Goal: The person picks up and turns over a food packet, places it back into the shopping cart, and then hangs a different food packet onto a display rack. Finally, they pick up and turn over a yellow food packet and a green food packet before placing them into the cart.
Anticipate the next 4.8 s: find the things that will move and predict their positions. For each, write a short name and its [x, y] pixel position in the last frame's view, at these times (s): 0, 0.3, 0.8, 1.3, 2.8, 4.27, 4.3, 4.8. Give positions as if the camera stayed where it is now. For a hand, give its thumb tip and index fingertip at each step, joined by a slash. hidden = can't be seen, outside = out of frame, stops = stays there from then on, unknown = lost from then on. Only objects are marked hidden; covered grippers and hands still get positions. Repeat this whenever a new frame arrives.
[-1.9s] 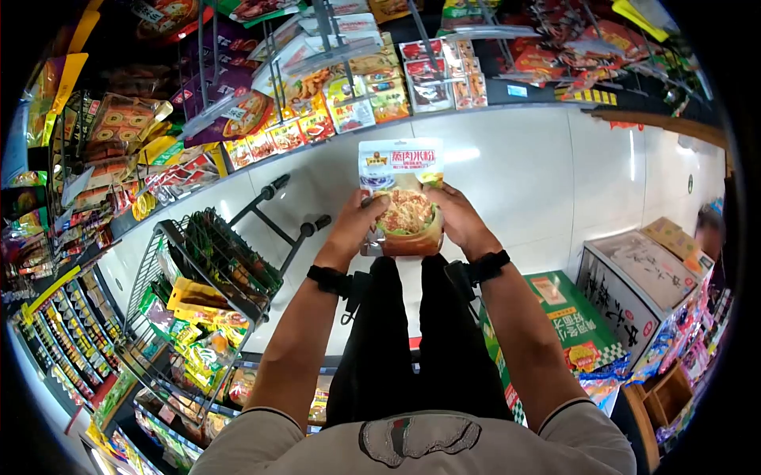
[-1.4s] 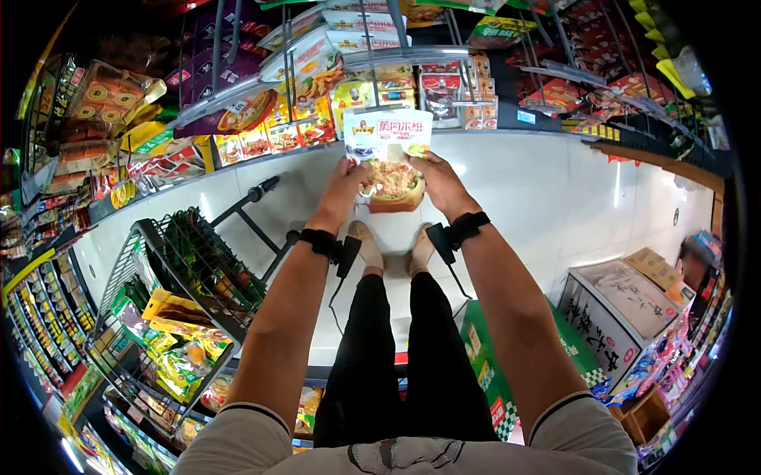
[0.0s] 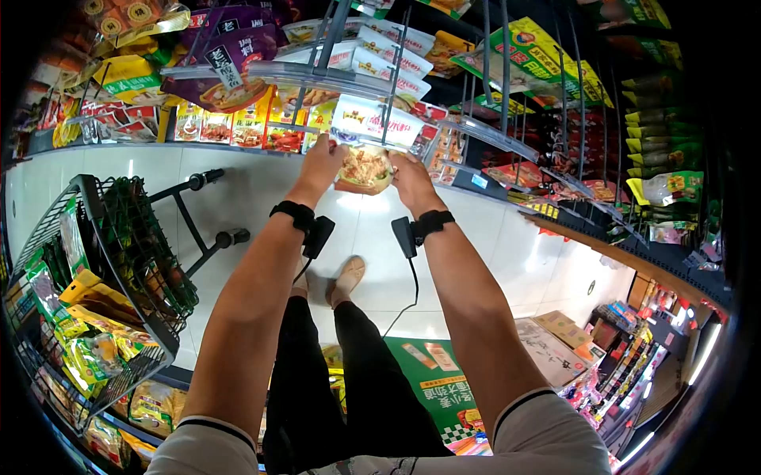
white rice flour packet: [371, 147] [385, 135] [379, 113] [376, 87] stops
yellow sauce packet: [105, 313] [105, 313] [105, 313] [105, 313] [116, 323] [110, 346] [108, 348] [79, 415]
left hand: [344, 146]/[332, 141] [336, 162]/[322, 150] [330, 234]/[318, 225] [298, 317]/[294, 315] [87, 315]/[86, 302] [103, 352]/[104, 342] [100, 355]/[101, 345] [59, 409]/[58, 391]
right hand: [390, 152]/[385, 146] [393, 140]/[391, 136] [395, 136]/[395, 125] [372, 286]/[367, 286] [237, 431]/[236, 415] [197, 437]/[201, 424] [197, 438]/[200, 424] [114, 457]/[110, 418]

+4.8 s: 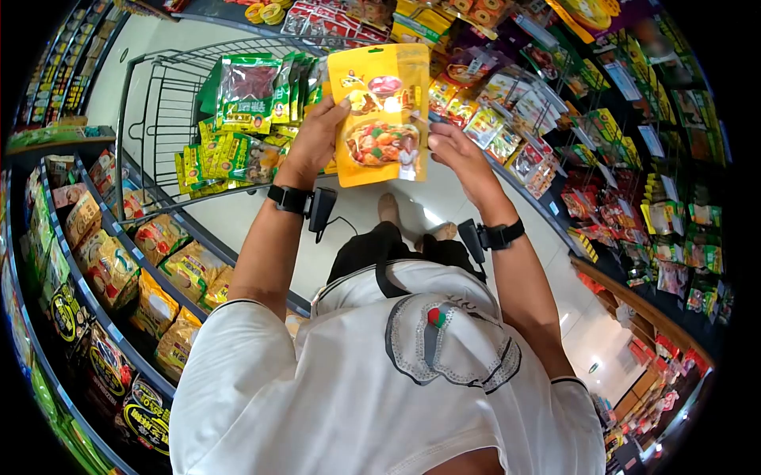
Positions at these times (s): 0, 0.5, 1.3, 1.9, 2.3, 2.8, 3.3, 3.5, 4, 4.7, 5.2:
yellow sauce packet: [379, 115] [440, 131] [466, 133] [502, 144] [553, 175] [570, 194] [560, 195] [557, 198] [560, 219] [582, 208] [575, 167]
left hand: [348, 100]/[360, 95] [405, 112]/[415, 111] [451, 145]/[451, 117] [490, 163]/[488, 129] [546, 191]/[548, 162] [566, 207]/[571, 182] [560, 204]/[561, 183] [556, 202]/[553, 187] [561, 218]/[559, 206] [580, 207]/[580, 198] [568, 162]/[567, 155]
right hand: [434, 138]/[428, 131] [467, 153]/[461, 138] [490, 159]/[485, 142] [526, 177]/[518, 158] [569, 208]/[562, 189] [579, 225]/[575, 208] [570, 224]/[564, 209] [567, 225]/[560, 213] [569, 239]/[564, 231] [592, 233]/[585, 222] [590, 191]/[580, 176]

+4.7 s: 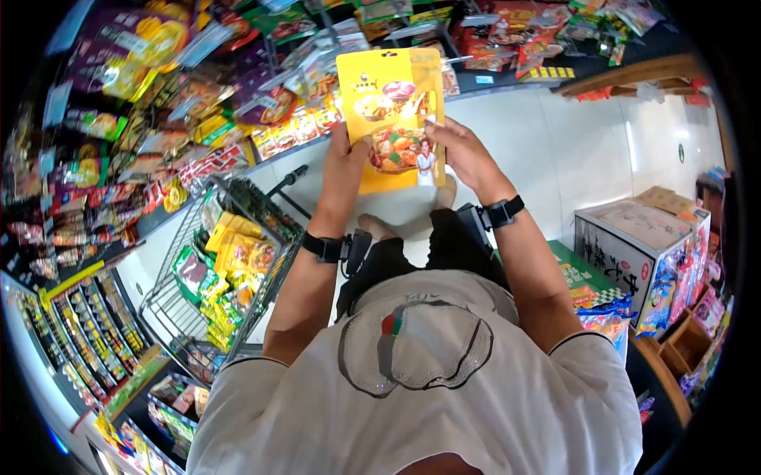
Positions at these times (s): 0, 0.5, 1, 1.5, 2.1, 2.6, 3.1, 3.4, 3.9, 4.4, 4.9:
yellow sauce packet: [392, 120] [280, 156] [257, 154] [267, 138] [344, 125] [411, 115] [437, 113] [456, 114] [464, 88] stops
left hand: [368, 138]/[368, 124] [249, 187]/[256, 170] [237, 194]/[228, 164] [252, 183]/[234, 148] [327, 149]/[309, 125] [389, 128]/[374, 109] [420, 118]/[407, 106] [442, 118]/[428, 107] [445, 100]/[428, 72] [441, 104]/[424, 73] [448, 99]/[428, 70]
right hand: [429, 126]/[419, 120] [319, 141]/[312, 135] [296, 135]/[291, 126] [313, 119]/[305, 112] [381, 124]/[372, 120] [445, 119]/[433, 117] [461, 122]/[452, 117] [481, 126]/[471, 118] [507, 137]/[485, 101] [503, 141]/[484, 105] [502, 132]/[483, 102]

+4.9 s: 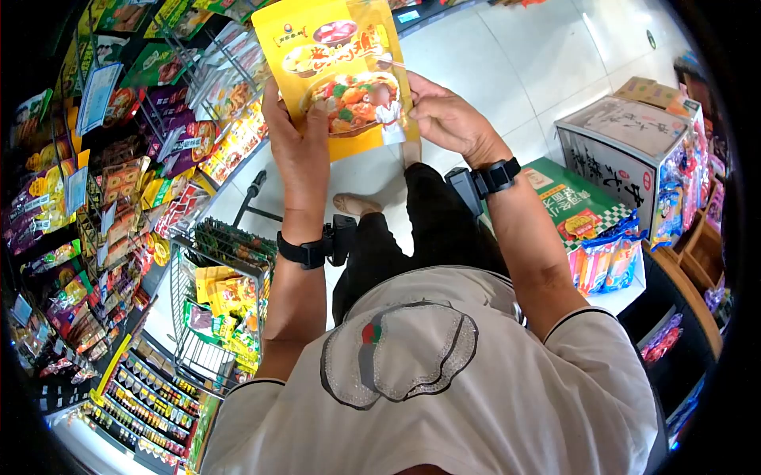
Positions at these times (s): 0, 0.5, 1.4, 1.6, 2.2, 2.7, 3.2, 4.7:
yellow sauce packet: [337, 74] [354, 76] [343, 87] [332, 86] [335, 93] [335, 88] [321, 71] [305, 47]
left hand: [321, 101]/[282, 77] [341, 100]/[318, 89] [340, 95]/[354, 92] [332, 88]/[362, 78] [328, 100]/[362, 89] [331, 98]/[324, 99] [315, 83]/[309, 87] [301, 66]/[286, 68]
right hand: [412, 107]/[378, 73] [397, 91]/[379, 81] [353, 94]/[350, 89] [344, 122]/[336, 112] [361, 116]/[354, 110] [352, 80]/[350, 84] [337, 59]/[334, 62] [322, 33]/[320, 36]

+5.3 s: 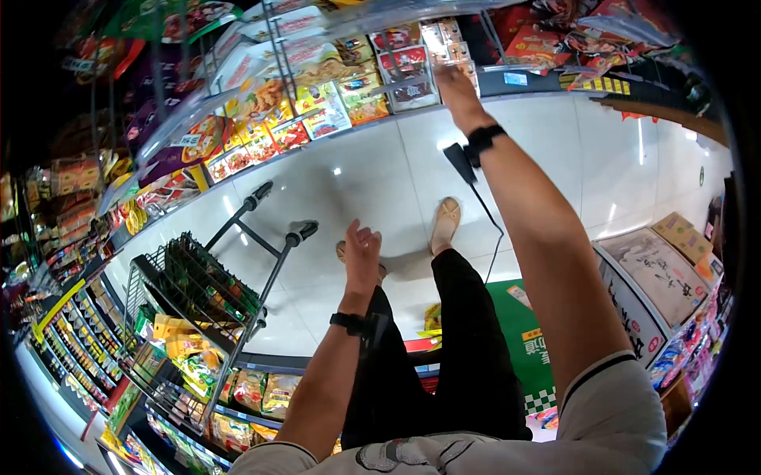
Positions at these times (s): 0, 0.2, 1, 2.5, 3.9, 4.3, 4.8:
yellow sauce packet: [190, 347] [190, 347] [203, 343] [148, 392] outside outside [351, 380]
left hand: [375, 235]/[359, 222] [377, 273]/[369, 255] [178, 366]/[174, 363] [127, 412]/[127, 397] outside outside [329, 379]/[323, 334]
right hand: [437, 65]/[433, 70] [440, 164]/[436, 168] [258, 362]/[262, 355] [155, 425]/[149, 399] outside outside [385, 425]/[378, 380]

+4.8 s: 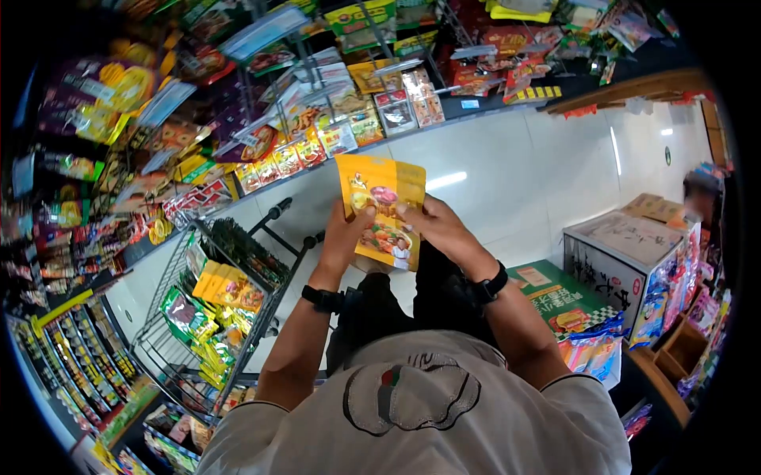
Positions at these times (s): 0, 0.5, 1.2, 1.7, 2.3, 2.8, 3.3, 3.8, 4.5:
yellow sauce packet: [380, 211] [410, 177] [400, 126] [395, 117] [380, 85] [378, 76] [378, 76] hidden hidden
left hand: [370, 207]/[363, 198] [394, 173]/[393, 176] [388, 132]/[386, 131] [381, 124]/[378, 125] [378, 147]/[370, 145] [385, 230]/[384, 224] [323, 258]/[319, 250] [210, 302]/[203, 299] [228, 298]/[231, 292]
right hand: [401, 208]/[395, 203] [428, 157]/[421, 160] [413, 115]/[410, 119] [408, 105]/[407, 109] [395, 82]/[393, 84] [416, 134]/[411, 139] [386, 214]/[385, 220] [320, 235]/[320, 239] [291, 268]/[293, 269]

